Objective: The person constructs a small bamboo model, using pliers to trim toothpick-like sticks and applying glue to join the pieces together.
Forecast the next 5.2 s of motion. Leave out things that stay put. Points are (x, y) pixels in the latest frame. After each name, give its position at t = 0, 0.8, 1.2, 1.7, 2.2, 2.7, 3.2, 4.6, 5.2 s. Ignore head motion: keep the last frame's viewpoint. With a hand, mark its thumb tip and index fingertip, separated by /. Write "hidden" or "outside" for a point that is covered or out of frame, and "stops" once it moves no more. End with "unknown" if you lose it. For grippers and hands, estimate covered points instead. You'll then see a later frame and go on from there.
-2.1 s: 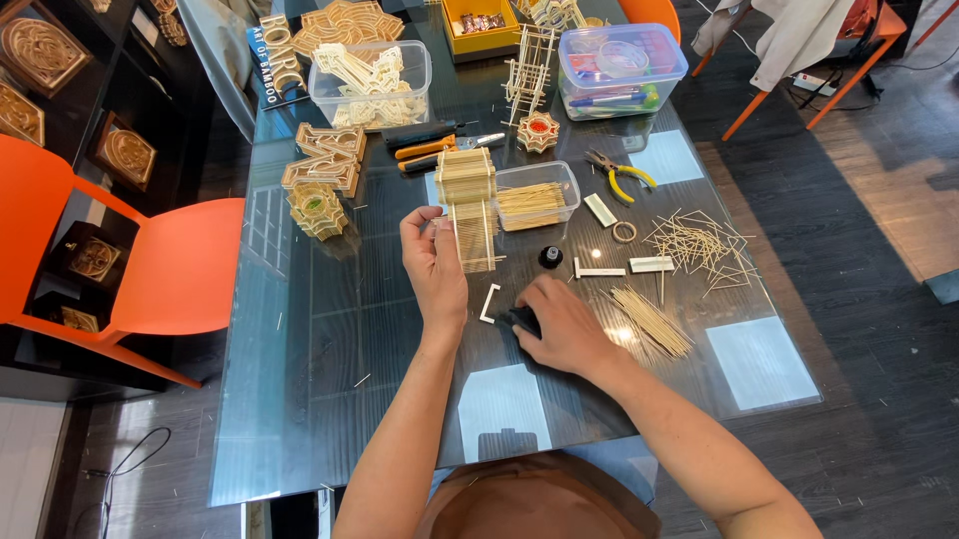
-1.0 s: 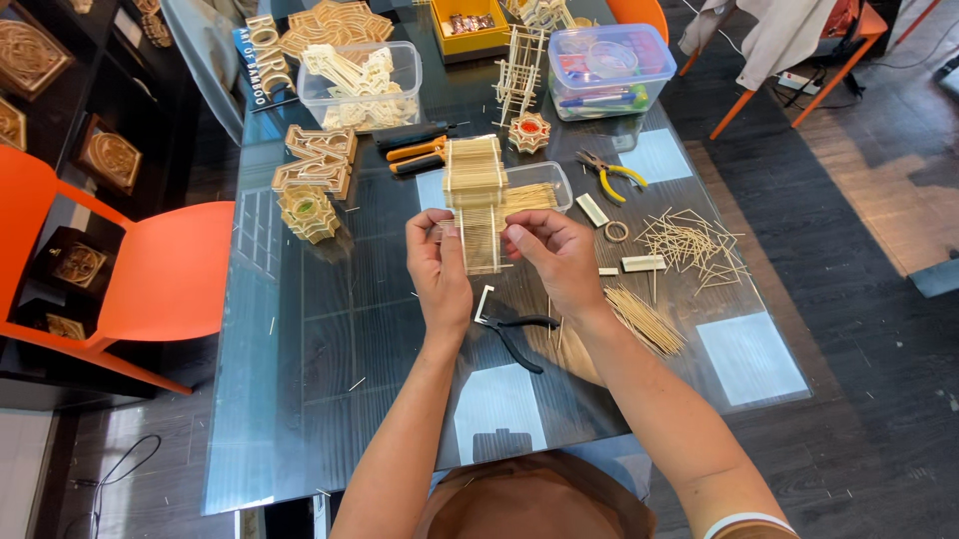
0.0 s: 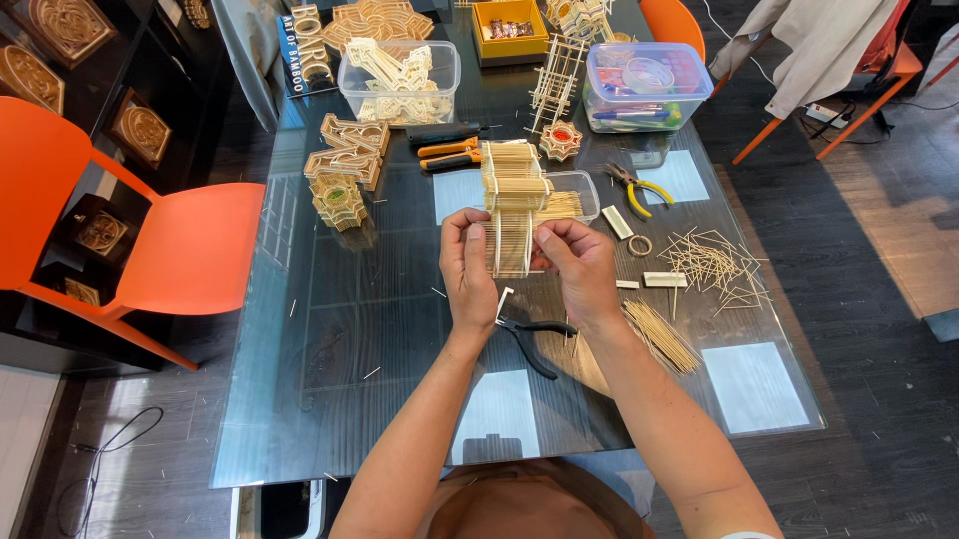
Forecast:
bamboo stick model with curved slatted frame: (512, 205) (489, 206) stops
thin bamboo stick: hidden (679, 259) (673, 295) stops
left hand: (473, 223)/(484, 215) (464, 224)/(464, 218) stops
right hand: (538, 229)/(536, 233) (681, 265)/(681, 259) (680, 295)/(677, 296) (679, 290)/(676, 289) (682, 285)/(676, 287) (679, 287)/(675, 290) (680, 289)/(677, 290) (681, 293)/(681, 287) (681, 291)/(683, 284)

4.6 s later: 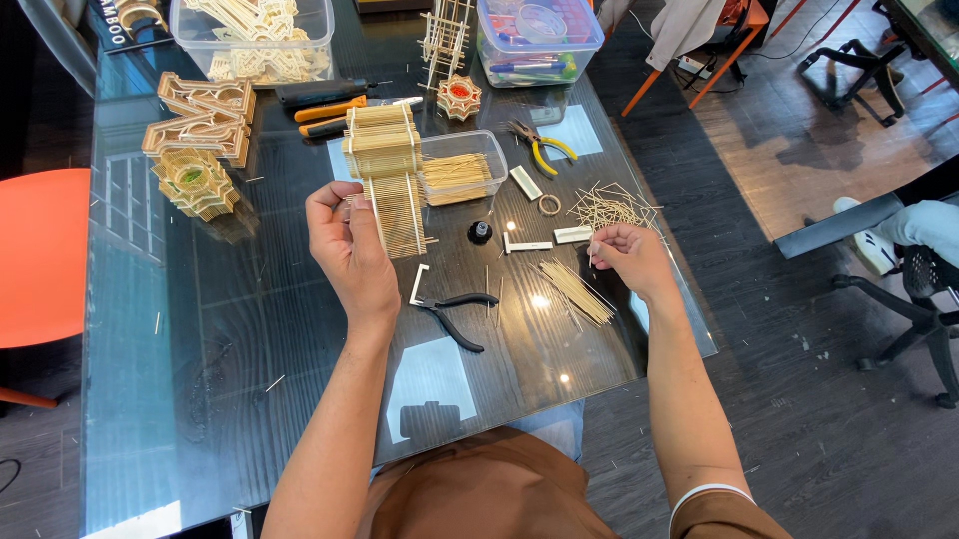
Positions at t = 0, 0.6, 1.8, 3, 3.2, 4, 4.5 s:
right hand: (592, 246)/(591, 240) (592, 244)/(593, 236) (593, 245)/(594, 235) (594, 243)/(606, 236) (594, 242)/(604, 235) stops

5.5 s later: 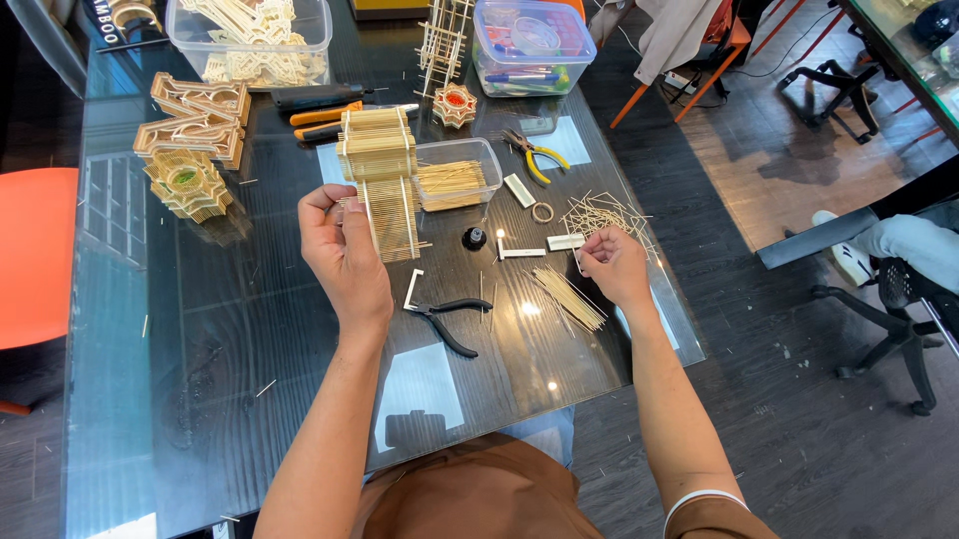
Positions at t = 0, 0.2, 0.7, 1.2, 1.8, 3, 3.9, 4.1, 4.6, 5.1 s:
bamboo stick model with curved slatted frame: (382, 180) (372, 177) (349, 199) (354, 202) (358, 204) stops
thin bamboo stick: (577, 259) (578, 258) (580, 256) (579, 254) (580, 255) (576, 256) (520, 286) stops
left hand: (349, 202)/(348, 196) (339, 199)/(337, 194) (322, 203)/(323, 196) (337, 209)/(332, 195) (346, 209)/(333, 195) (509, 275)/(498, 278) (517, 274)/(517, 271) (514, 274)/(516, 273) (515, 279)/(515, 279) (511, 282)/(513, 280)
right hand: (578, 256)/(587, 247) (583, 252)/(590, 246) (580, 249)/(588, 243) (581, 247)/(588, 242) (582, 248)/(589, 243) (576, 257)/(587, 248) (517, 284)/(544, 274) (517, 283)/(544, 274) (518, 285)/(531, 268) (520, 285)/(532, 268)

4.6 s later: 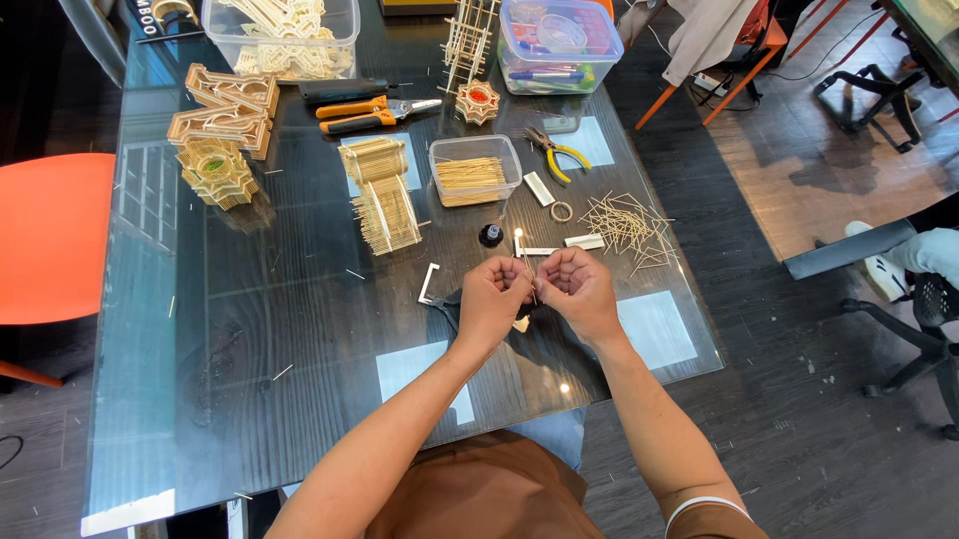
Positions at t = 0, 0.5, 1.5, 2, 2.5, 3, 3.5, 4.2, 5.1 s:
yellow-handled pliers: (556, 153) (556, 153) (556, 153) (556, 153) (556, 153) (556, 153) (556, 153) (556, 153) (579, 152)
thin bamboo stick: (535, 281) (532, 278) (537, 282) (545, 285) (547, 283) (551, 282) (552, 284) (544, 305) (529, 283)
left hand: (530, 275)/(530, 275) (526, 277)/(528, 275) (540, 270)/(535, 266) (547, 273)/(544, 271) (542, 268)/(535, 268) (553, 292)/(549, 288) (554, 298)/(550, 292) (550, 293)/(548, 289) (532, 278)/(527, 275)
right hand: (533, 281)/(547, 265) (535, 281)/(548, 265) (537, 279)/(550, 267) (539, 277)/(549, 278) (538, 281)/(552, 278) (565, 262)/(564, 245) (566, 260)/(567, 244) (550, 271)/(557, 243) (573, 153)/(575, 140)

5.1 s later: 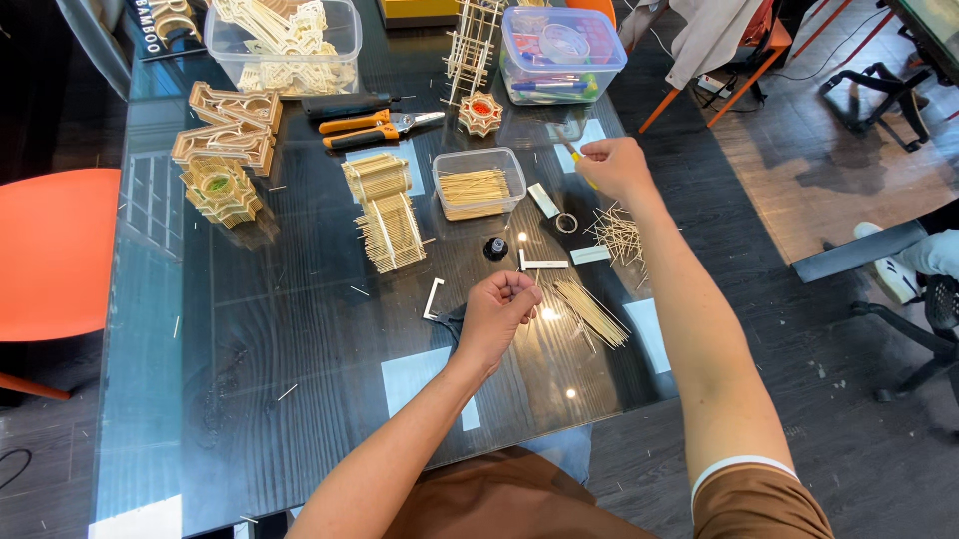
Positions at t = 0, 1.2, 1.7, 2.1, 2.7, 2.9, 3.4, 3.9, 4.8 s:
yellow-handled pliers: (583, 162) (578, 285) stops
thin bamboo stick: (535, 296) (534, 313) (534, 315) (532, 314) stops
right hand: (577, 163)/(579, 150) (570, 283)/(566, 296) (558, 287)/(565, 299) (555, 294)/(558, 292) (560, 291)/(567, 300) (559, 292)/(568, 303) stops

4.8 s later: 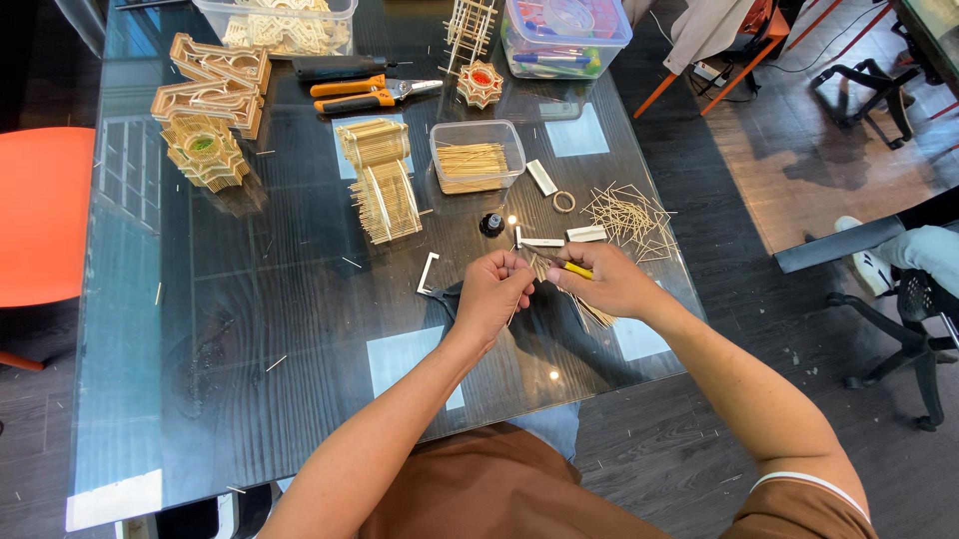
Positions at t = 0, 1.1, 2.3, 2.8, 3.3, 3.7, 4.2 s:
yellow-handled pliers: (569, 266) (586, 142) (574, 142) stops
thin bamboo stick: (520, 290) (521, 262) (549, 270) (558, 269) (525, 248) (518, 264) (516, 271)
left hand: (532, 275)/(530, 272) (526, 258)/(525, 258) (546, 269)/(547, 267) (552, 269)/(552, 267) (521, 239)/(520, 240) (521, 239)/(514, 237) (520, 241)/(488, 217)
right hand: (551, 274)/(559, 276) (574, 145)/(584, 141) (554, 271)/(556, 272) (571, 273)/(572, 277) (596, 245)/(585, 255) (524, 272)/(524, 265) (524, 286)/(527, 278)

